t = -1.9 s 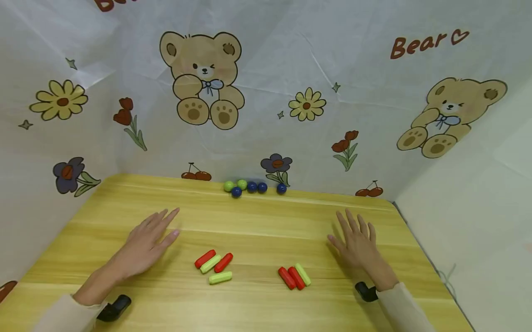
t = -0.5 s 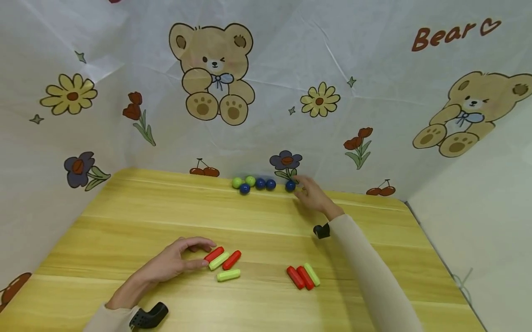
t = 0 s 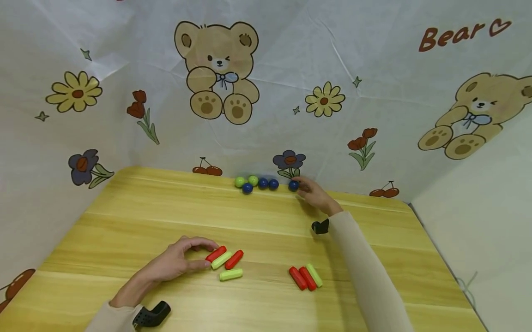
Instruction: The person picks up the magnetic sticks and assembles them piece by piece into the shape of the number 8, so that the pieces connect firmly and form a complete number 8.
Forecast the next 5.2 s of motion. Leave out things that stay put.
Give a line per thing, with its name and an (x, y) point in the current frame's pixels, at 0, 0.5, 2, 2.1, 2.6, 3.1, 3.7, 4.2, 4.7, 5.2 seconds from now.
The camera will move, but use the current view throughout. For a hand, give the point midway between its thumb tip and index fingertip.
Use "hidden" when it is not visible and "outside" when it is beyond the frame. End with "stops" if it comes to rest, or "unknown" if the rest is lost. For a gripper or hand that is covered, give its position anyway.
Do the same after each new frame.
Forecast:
blue magnetic ball: (293, 185) (296, 191) (276, 243) stops
red magnetic stick: (216, 254) (216, 254) (218, 253) (218, 253) (217, 250) (233, 236) (257, 238) (259, 240) stops
left hand: (217, 258) (218, 259) (220, 257) (220, 257) (218, 253) (233, 239) (257, 239) (259, 241) stops
right hand: (297, 186) (295, 193) (275, 247) (275, 247) (278, 247) (277, 245) (278, 243) (280, 242) (280, 243) (277, 245)

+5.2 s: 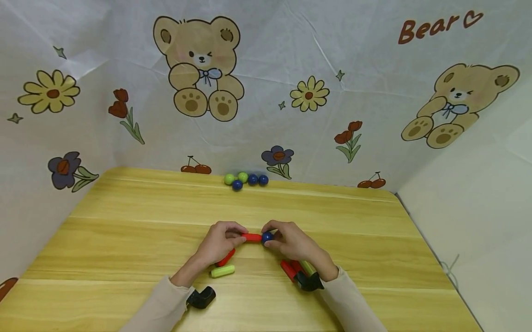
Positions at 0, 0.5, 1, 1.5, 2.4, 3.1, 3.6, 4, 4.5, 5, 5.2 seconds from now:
blue magnetic ball: (237, 185) (237, 185) (237, 185) (237, 184) (239, 194) (232, 215) (233, 217) (236, 223) (238, 225) (240, 227) (242, 227)
left hand: (250, 237) (230, 217) (234, 190) (239, 183) (244, 193) (240, 215) (238, 217) (240, 223) (243, 226) (245, 228) (246, 229)

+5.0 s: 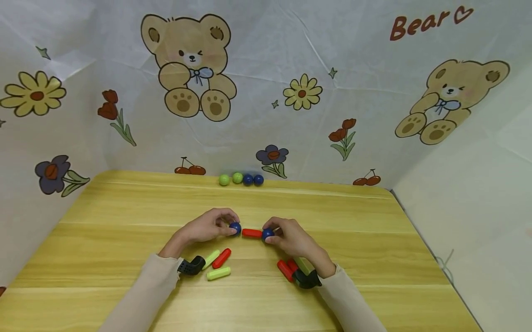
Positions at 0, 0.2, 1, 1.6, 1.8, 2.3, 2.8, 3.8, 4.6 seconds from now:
light green magnetic stick: (302, 265) (302, 265) (302, 265) (302, 265) (302, 265) (300, 267) (301, 266) (293, 250) (255, 249)
right hand: (267, 236) (268, 235) (281, 229) (293, 247) (296, 258) (301, 271) (301, 269) (294, 253) (255, 254)

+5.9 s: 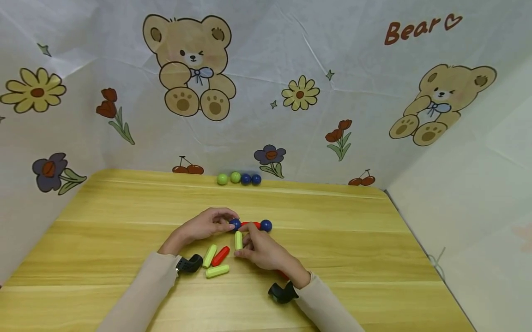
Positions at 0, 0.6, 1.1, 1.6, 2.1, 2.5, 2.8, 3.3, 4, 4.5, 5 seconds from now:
blue magnetic ball: (256, 180) (256, 180) (256, 180) (256, 180) (256, 180) (256, 180) (256, 180) (255, 179) (264, 189) (276, 198) (276, 213)
right hand: (239, 243) (239, 241) (238, 241) (238, 245) (244, 237) (259, 206) (262, 194) (259, 177) (263, 189) (275, 200) (276, 217)

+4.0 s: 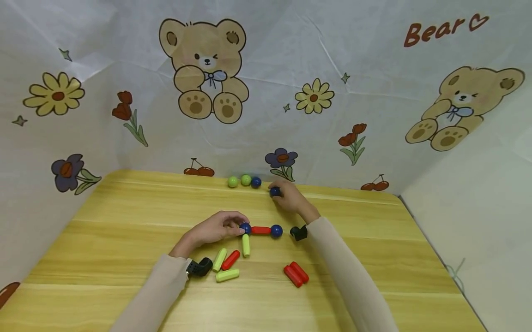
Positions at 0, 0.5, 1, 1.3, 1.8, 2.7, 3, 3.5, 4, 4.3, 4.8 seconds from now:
blue magnetic ball: (274, 192) (287, 202) (288, 218) (284, 227) (268, 246) (257, 262) (256, 262) (256, 261) (248, 262) stops
right hand: (274, 193) (286, 204) (287, 221) (283, 229) (266, 251) (254, 263) (254, 264) (254, 263) (255, 263) (258, 261) (275, 262)

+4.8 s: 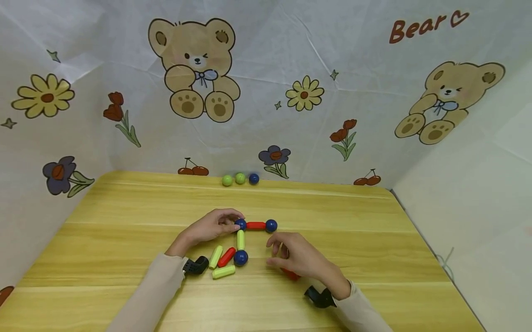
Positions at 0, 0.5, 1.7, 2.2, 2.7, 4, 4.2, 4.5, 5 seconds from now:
red magnetic stick: (291, 275) (288, 270) (289, 262) (281, 256) (277, 249) (259, 256) stops
right hand: (270, 257) (283, 263) (283, 263) (276, 258) (270, 250) (257, 256) stops

